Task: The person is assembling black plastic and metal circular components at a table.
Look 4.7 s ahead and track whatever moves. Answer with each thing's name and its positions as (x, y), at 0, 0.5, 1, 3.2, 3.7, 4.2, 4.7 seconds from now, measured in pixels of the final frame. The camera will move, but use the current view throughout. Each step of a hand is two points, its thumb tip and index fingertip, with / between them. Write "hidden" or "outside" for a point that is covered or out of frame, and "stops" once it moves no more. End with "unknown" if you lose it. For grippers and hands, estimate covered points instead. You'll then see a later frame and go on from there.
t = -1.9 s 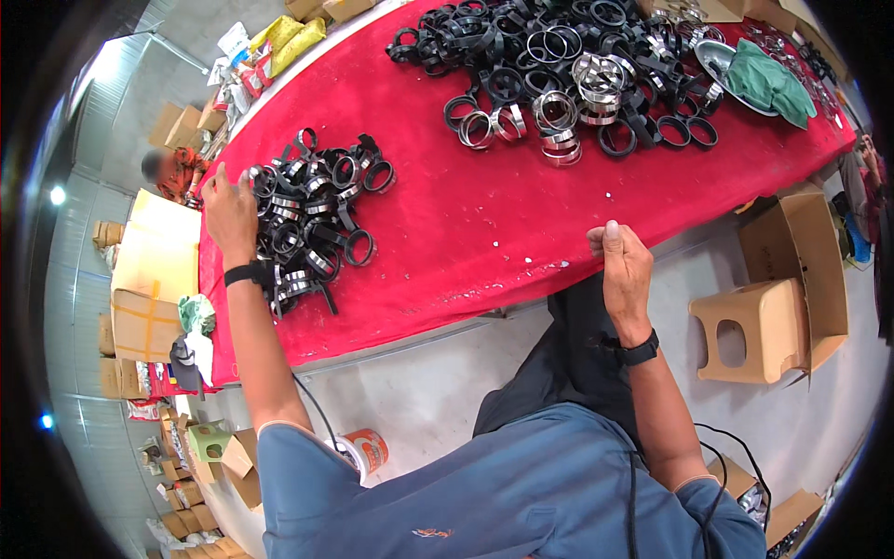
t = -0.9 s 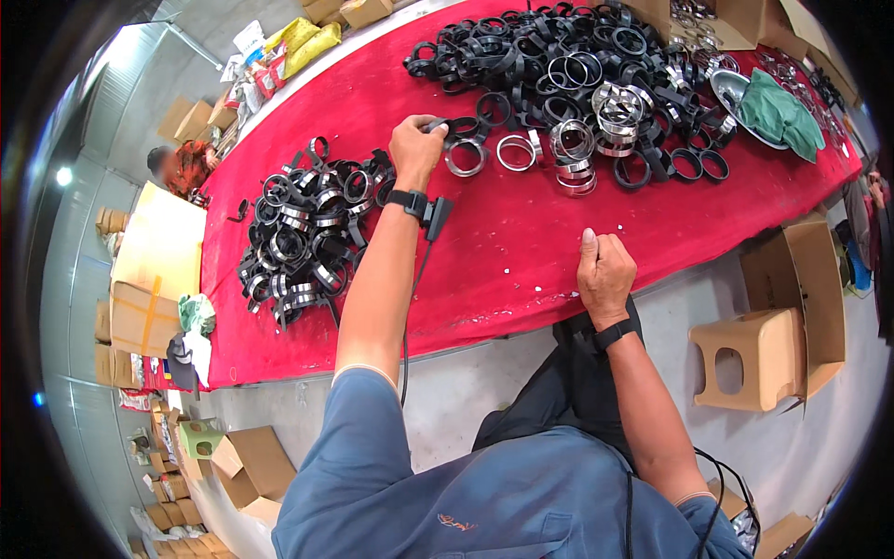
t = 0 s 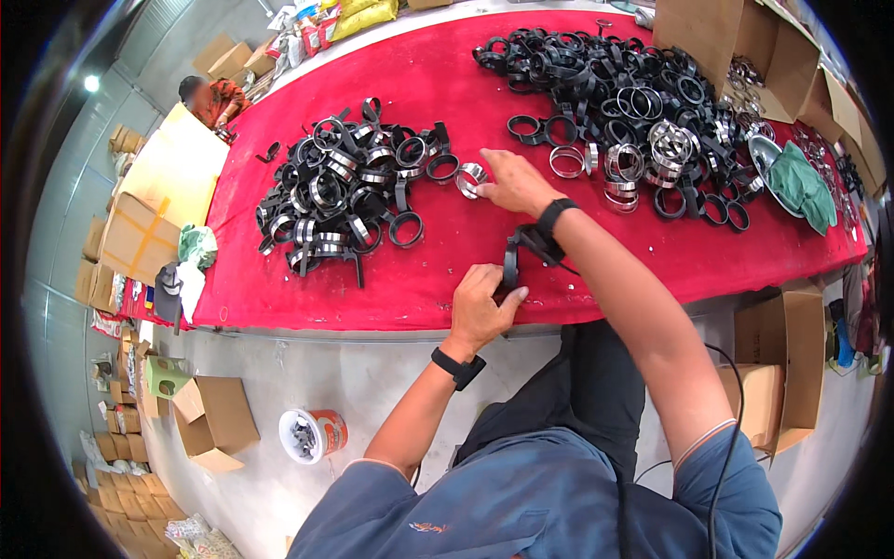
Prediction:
black plastic ring with handle: (511, 261) (513, 215) (531, 184) (531, 184) (531, 181) (572, 267) (604, 286)
shiny metal ring: (472, 180) (547, 172) (573, 249) (609, 285) (639, 298) (650, 305) (662, 307)
shiny metal ring: (472, 180) (548, 172) (570, 246) (598, 230) stops
shiny metal ring: (472, 180) (548, 172) (569, 245) (626, 229) stops
left hand: (519, 287)/(507, 275) (506, 235)/(486, 216) (556, 235)/(562, 241) (558, 226)/(558, 198) (527, 197)/(535, 166) (546, 262)/(580, 237) (610, 312)/(600, 254)
right hand: (479, 185)/(481, 151) (558, 179)/(562, 157) (571, 239)/(567, 217) (632, 262)/(589, 258) (675, 283)/(625, 254) (688, 298)/(641, 262) (695, 300)/(649, 271)

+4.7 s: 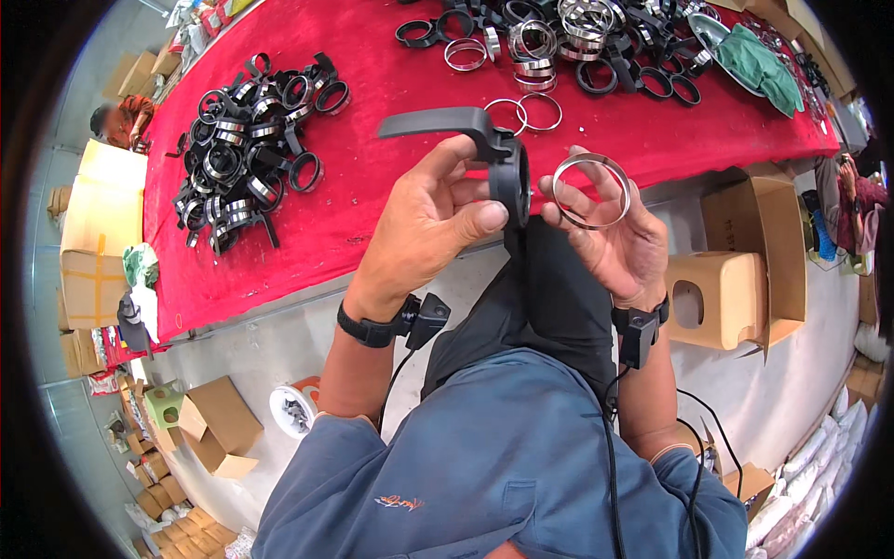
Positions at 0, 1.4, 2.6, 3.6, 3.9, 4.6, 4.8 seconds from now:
black plastic ring with handle: (508, 179) (523, 189) (522, 227) (358, 110) (326, 91) stops
black plastic ring with handle: (454, 27) (454, 27) (454, 27) (454, 27) (460, 23) (415, 92) (419, 129)
shiny metal ring: (591, 191) (514, 183) (526, 224) (360, 110) (326, 91) stops
left hand: (512, 210)/(495, 141) (514, 208)/(509, 139) (549, 238)/(497, 234) (397, 31)/(396, 7) (446, 39)/(468, 9) (409, 113)/(416, 61) (404, 154)/(421, 86)
right hand: (639, 178)/(572, 151) (531, 232)/(555, 153) (567, 169)/(550, 206) (556, 127)/(560, 148) (553, 127)/(559, 150) (504, 147)/(498, 98) (508, 142)/(489, 105)

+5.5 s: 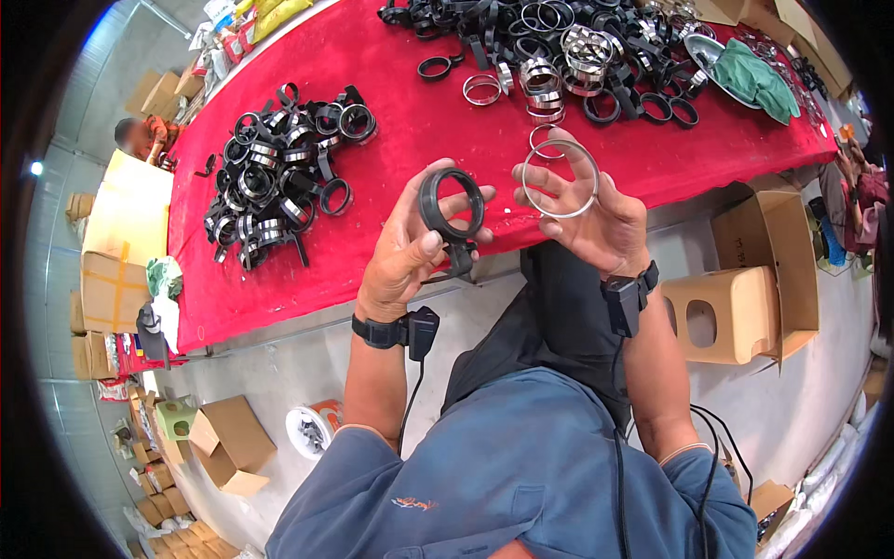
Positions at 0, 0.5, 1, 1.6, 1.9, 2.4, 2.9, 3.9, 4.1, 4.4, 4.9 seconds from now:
black plastic ring with handle: (451, 205) (484, 231) (482, 223) (512, 234) (514, 236) (520, 236) (536, 252) (538, 235) (530, 229) (341, 124) hidden
shiny metal ring: (560, 179) (569, 221) (555, 223) (532, 232) (533, 235) (534, 237) (541, 254) (544, 232) (535, 224) (356, 128) hidden
left hand: (439, 237)/(446, 161) (479, 270)/(472, 175) (502, 271)/(472, 164) (516, 282)/(504, 184) (513, 283)/(509, 191) (513, 276)/(518, 189) (524, 300)/(541, 200) (525, 213)/(520, 241) (534, 222)/(517, 229) (356, 139)/(344, 127) (389, 69)/(381, 46)
right hand: (615, 175)/(544, 131) (625, 222)/(594, 169) (582, 255)/(562, 172) (527, 279)/(534, 202) (524, 280)/(531, 203) (525, 281)/(537, 205) (577, 196)/(546, 207) (573, 188)/(555, 228) (572, 178)/(550, 219) (574, 168)/(549, 189) (571, 161)/(582, 155)

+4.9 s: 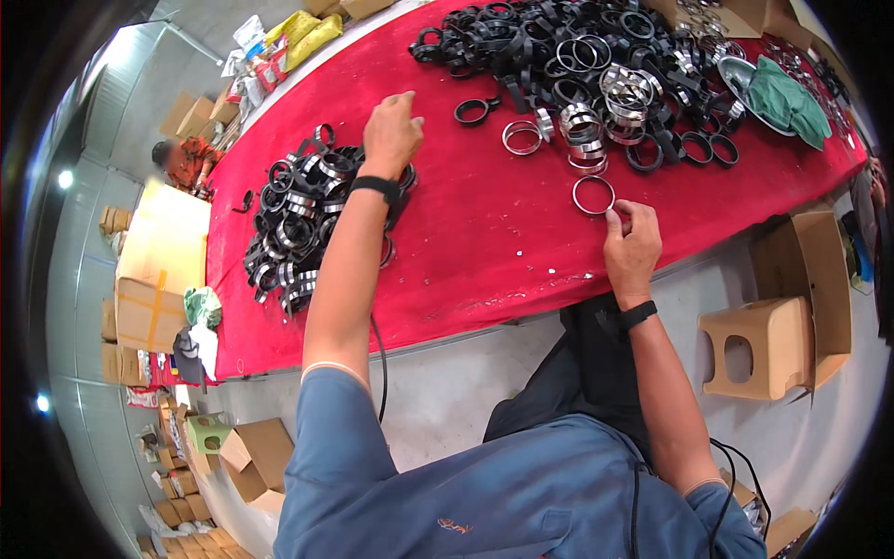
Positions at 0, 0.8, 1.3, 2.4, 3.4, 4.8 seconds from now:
black plastic ring with handle: (472, 112) (451, 161) (509, 278) (563, 301) (580, 303) (490, 239)
shiny metal ring: (594, 196) (587, 194) (618, 275) (579, 309) (580, 301) (492, 244)
left hand: (420, 117)/(409, 92) (452, 166)/(459, 143) (473, 281)/(504, 225) (566, 336)/(562, 263) (544, 295)/(566, 282) (492, 249)/(482, 229)
right hand: (611, 213)/(622, 206) (576, 214)/(605, 183) (675, 274)/(599, 216) (585, 342)/(585, 276) (596, 291)/(596, 260) (644, 218)/(605, 242)

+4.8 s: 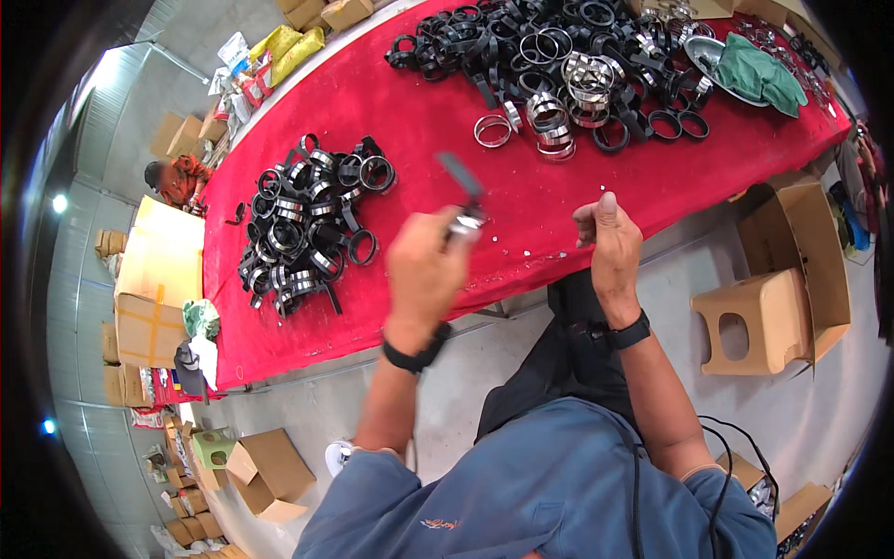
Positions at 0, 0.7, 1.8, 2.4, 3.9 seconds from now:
shiny metal ring: (492, 131) (492, 131) (542, 205) (477, 191) (563, 205)
shiny metal ring: (492, 131) (492, 131) (548, 204) (591, 176) (583, 176)
left hand: (468, 231)/(458, 213) (481, 141)/(463, 107) (544, 213)/(541, 171) (496, 200)/(472, 164) (477, 74)/(468, 40)
right hand: (610, 190)/(578, 219) (592, 169)/(596, 194) (553, 221)/(551, 203) (567, 203)/(578, 194) (547, 217)/(563, 190)

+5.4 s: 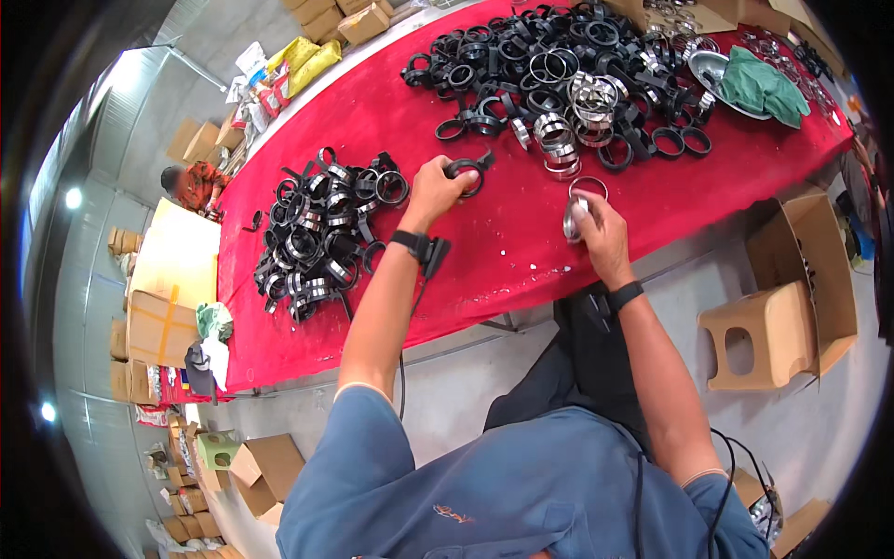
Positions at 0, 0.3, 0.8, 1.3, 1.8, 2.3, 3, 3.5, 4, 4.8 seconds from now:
black plastic ring with handle: (464, 177) (501, 236) (489, 250) (480, 261) (480, 261) (478, 257) (481, 260) (517, 265) (551, 286) (552, 297)
shiny metal ring: (574, 219) (600, 235) (585, 263) (599, 270) (589, 275) (606, 280) (604, 281) (601, 291) (613, 280) (576, 295)
left hand: (480, 167)/(464, 175) (505, 242)/(484, 246) (498, 264)/(485, 230) (569, 275)/(581, 269) (582, 314)/(585, 296) (483, 264)/(460, 222) (492, 283)/(480, 237) (516, 278)/(513, 236) (552, 291)/(561, 254) (559, 321)/(561, 259)
right hand: (571, 210)/(574, 197) (639, 224)/(585, 202) (617, 272)/(590, 222) (642, 279)/(597, 221) (601, 294)/(589, 240) (638, 284)/(605, 237) (640, 273)/(605, 244) (634, 272)/(597, 254) (649, 276)/(607, 250) (566, 335)/(580, 267)

